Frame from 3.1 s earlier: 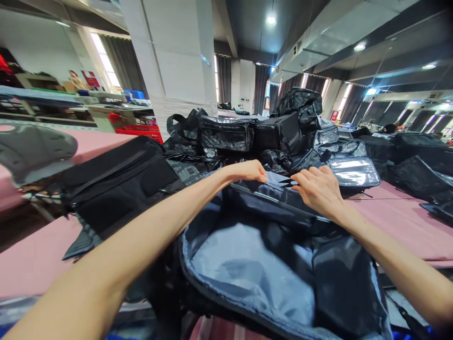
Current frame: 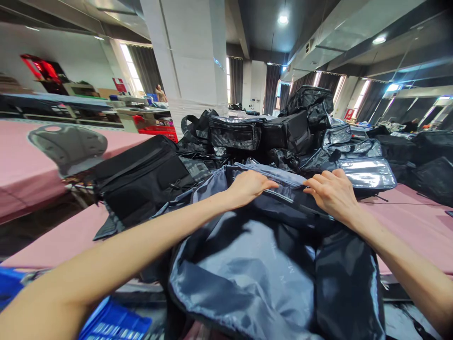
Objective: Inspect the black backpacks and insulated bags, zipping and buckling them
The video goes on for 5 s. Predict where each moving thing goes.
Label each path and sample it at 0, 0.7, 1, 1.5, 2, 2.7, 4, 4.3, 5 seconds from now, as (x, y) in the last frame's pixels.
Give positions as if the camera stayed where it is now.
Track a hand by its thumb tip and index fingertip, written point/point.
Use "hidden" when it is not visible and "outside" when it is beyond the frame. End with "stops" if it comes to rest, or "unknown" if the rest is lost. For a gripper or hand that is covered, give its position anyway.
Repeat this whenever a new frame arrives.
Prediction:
black camouflage backpack with gray lining: (273, 257) (277, 255) (278, 254) (281, 257) (282, 263) (281, 263) (287, 269) (282, 260) (272, 257)
small black thread snips: (303, 188) (291, 182) (293, 180) (293, 176) (293, 187) (291, 185) (345, 208) (326, 197) (256, 176)
right hand: (306, 187)/(308, 187) (296, 183)/(296, 181) (297, 181)/(297, 179) (285, 184)/(288, 189) (296, 187)/(298, 183) (293, 187)/(295, 184) (334, 208)/(337, 210) (310, 202)/(311, 189) (261, 174)/(261, 173)

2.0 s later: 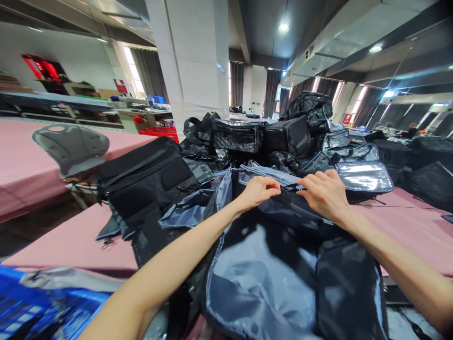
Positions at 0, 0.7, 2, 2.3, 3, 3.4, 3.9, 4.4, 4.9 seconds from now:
black camouflage backpack with gray lining: (287, 260) (286, 260) (290, 265) (286, 257) (277, 254) (279, 257) (278, 254) stops
small black thread snips: (296, 188) (294, 186) (345, 208) (327, 198) (261, 177) (260, 179) (273, 181) (266, 181) (262, 184)
left hand: (278, 192)/(278, 194) (280, 187)/(278, 195) (233, 189)/(231, 195) (250, 176)/(254, 177) (248, 176)/(245, 182) (248, 177)/(246, 183) (243, 189)/(242, 192) stops
right hand: (299, 188)/(300, 184) (296, 188)/(298, 186) (334, 208)/(337, 210) (312, 202)/(312, 190) (266, 176)/(266, 175) (265, 178)/(265, 176) (269, 185)/(268, 181) (264, 184)/(262, 182) (261, 185)/(262, 184)

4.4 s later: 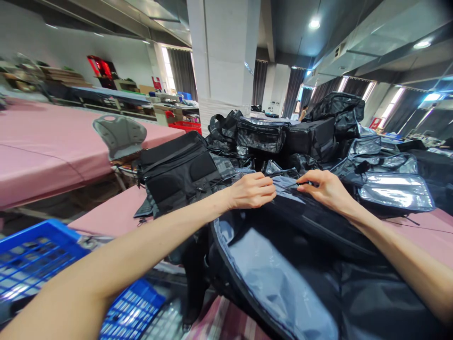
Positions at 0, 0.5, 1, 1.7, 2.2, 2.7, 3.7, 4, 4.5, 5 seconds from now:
black camouflage backpack with gray lining: (308, 264) (309, 266) (313, 271) (313, 274) (312, 277) (309, 276) (305, 270) (306, 271) (306, 268) (307, 267)
small black thread snips: (299, 186) (294, 188) (291, 192) (299, 190) (315, 206) (313, 196) (350, 208) (332, 202) (330, 202) (344, 199)
left hand: (275, 194)/(273, 195) (275, 195)/(273, 196) (275, 197)/(274, 198) (275, 197)/(272, 199) (288, 192)/(287, 195) (287, 190)/(290, 196) (300, 191)/(297, 195) (301, 191)/(296, 194) (300, 189)/(296, 194) (315, 202)/(317, 203)
right hand: (296, 188)/(294, 187) (294, 189)/(294, 188) (295, 192)/(295, 190) (299, 190)/(298, 190) (313, 210)/(311, 207) (308, 199)/(306, 195) (356, 208)/(354, 205) (342, 201)/(338, 202) (332, 204)/(331, 201) (344, 202)/(343, 198)

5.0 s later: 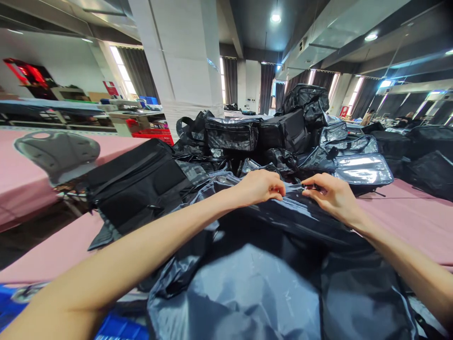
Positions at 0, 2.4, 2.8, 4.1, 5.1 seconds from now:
black camouflage backpack with gray lining: (273, 264) (284, 225) (282, 218) (293, 245) (290, 245)
small black thread snips: (304, 188) hidden (365, 234) (391, 233) (311, 208)
left hand: (278, 196)/(281, 196) (269, 161)/(267, 158) (264, 172)/(262, 174) (281, 213)/(266, 217) (268, 208)/(272, 212)

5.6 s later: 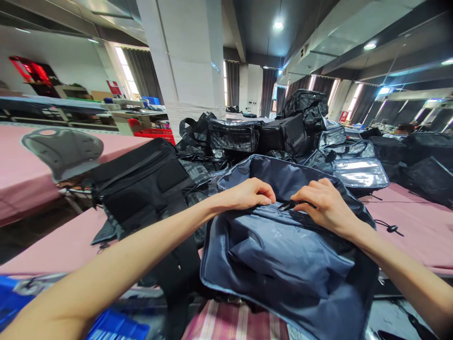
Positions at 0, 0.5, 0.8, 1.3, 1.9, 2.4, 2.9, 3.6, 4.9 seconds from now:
black camouflage backpack with gray lining: (289, 238) (288, 239) (291, 237) (297, 241) (297, 241) (293, 241) (286, 238) (278, 239) (280, 234)
small black thread snips: (289, 205) (304, 202) (303, 211) (313, 210) (315, 216) (310, 213) (284, 189) (328, 225) (355, 226)
left hand: (268, 203)/(272, 207) (282, 217)/(283, 212) (285, 206)/(282, 208) (301, 206)/(298, 211) (307, 214)/(303, 218) (252, 195)/(256, 189) (258, 208)/(258, 204) (263, 201)/(259, 209) (263, 202)/(259, 208)
right hand: (295, 205)/(294, 202) (309, 203)/(307, 201) (312, 211)/(311, 208) (316, 209)/(315, 208) (321, 217)/(319, 213) (315, 214)/(313, 210) (287, 191)/(286, 188) (319, 233)/(315, 225) (355, 230)/(356, 223)

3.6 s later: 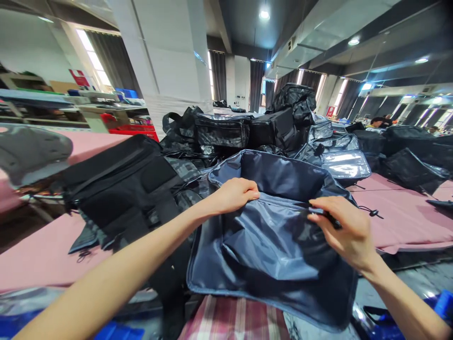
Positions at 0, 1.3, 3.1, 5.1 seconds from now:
black camouflage backpack with gray lining: (273, 229) (274, 224) (276, 206) (277, 223)
small black thread snips: (319, 212) (342, 211) (351, 158) (352, 217)
left hand: (256, 193)/(253, 202) (256, 195)/(253, 201) (242, 154)/(240, 154) (265, 192)/(265, 189)
right hand: (310, 219)/(306, 213) (342, 214)/(343, 208) (344, 159)/(350, 150) (343, 210)/(332, 207)

